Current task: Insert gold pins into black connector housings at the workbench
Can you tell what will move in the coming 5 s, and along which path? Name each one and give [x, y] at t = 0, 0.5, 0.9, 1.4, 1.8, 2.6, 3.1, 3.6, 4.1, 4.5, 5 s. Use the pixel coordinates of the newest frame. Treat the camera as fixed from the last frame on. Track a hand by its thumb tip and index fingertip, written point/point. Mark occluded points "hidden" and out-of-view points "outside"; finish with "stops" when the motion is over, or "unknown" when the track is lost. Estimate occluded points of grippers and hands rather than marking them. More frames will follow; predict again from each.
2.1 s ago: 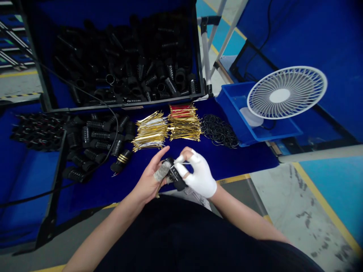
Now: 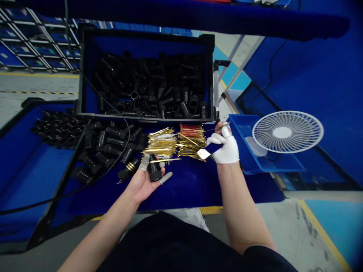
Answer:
black connector housing: [154, 168] [156, 170] [159, 172] [169, 185] [178, 183] [170, 177] [172, 173] [158, 171] [155, 167] [159, 167] [161, 169]
gold pin with white wire: [165, 160] [169, 164] [173, 167] [188, 180] [158, 199] [161, 192] [165, 181] [156, 179] [167, 159] [170, 161] [175, 162]
gold pin with dark wire: [206, 145] [171, 166] [174, 158] [184, 167] [169, 180] [163, 188] [163, 180] [155, 177] [166, 157] [169, 158] [174, 160]
gold pin with red wire: hidden hidden hidden hidden hidden hidden hidden [185, 130] [194, 139] [168, 163] [171, 169]
right hand: [223, 125]/[217, 128] [169, 172]/[173, 175] [186, 160]/[181, 157] [175, 177]/[178, 179] [179, 174]/[182, 177] [213, 163]/[199, 180] [179, 146]/[176, 145] [187, 127]/[185, 126] [200, 135]/[202, 135] [169, 168]/[171, 171] [170, 174]/[173, 177]

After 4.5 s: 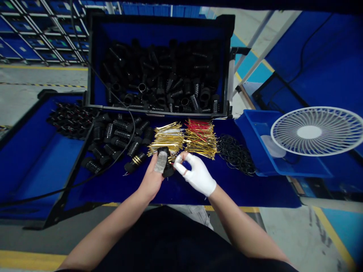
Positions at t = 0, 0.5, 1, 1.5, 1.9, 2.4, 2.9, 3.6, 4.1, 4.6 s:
black connector housing: [165, 162] [167, 165] [171, 167] [178, 169] [183, 175] [173, 170] [175, 168] [182, 162] [182, 170] [178, 177]
gold pin with white wire: [177, 157] [182, 159] [187, 161] [197, 173] [170, 190] [161, 188] [169, 185] [199, 151] [202, 165] [191, 166]
gold pin with dark wire: [176, 154] [181, 156] [186, 158] [195, 173] [168, 190] [158, 188] [166, 185] [197, 149] [199, 162] [190, 163]
gold pin with red wire: [175, 159] [178, 165] [186, 155] [193, 160] [177, 172] [169, 175] [166, 182] [196, 146] [196, 160] [189, 161]
left hand: [165, 154]/[171, 151] [180, 169]/[174, 161] [170, 160]/[173, 156] [178, 165]/[180, 157] [178, 168]/[177, 165] [179, 166]/[176, 162] [177, 163]/[175, 165] [174, 157]/[177, 151] [190, 185]/[179, 162] [180, 173]/[176, 163]
right hand: [175, 164]/[178, 167] [176, 170]/[180, 174] [189, 161]/[187, 159] [186, 164]/[187, 166] [185, 166]/[189, 169] [190, 172]/[191, 179] [206, 163]/[191, 174] [195, 161]/[187, 162] [192, 165]/[193, 166] [183, 164]/[184, 166]

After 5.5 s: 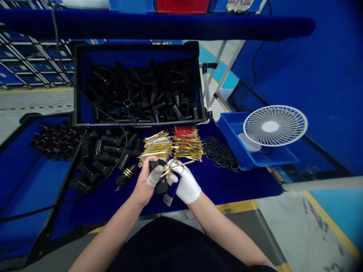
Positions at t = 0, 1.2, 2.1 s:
black connector housing: [161, 177] [168, 150] [190, 167]
gold pin with white wire: [176, 168] hidden [192, 165]
gold pin with dark wire: [174, 165] hidden [192, 163]
gold pin with red wire: [171, 163] hidden [192, 160]
left hand: [163, 166]/[157, 162] [168, 137]/[169, 139] [192, 157]/[196, 158]
right hand: [170, 164]/[169, 166] [171, 161]/[171, 145] [220, 157]/[219, 155]

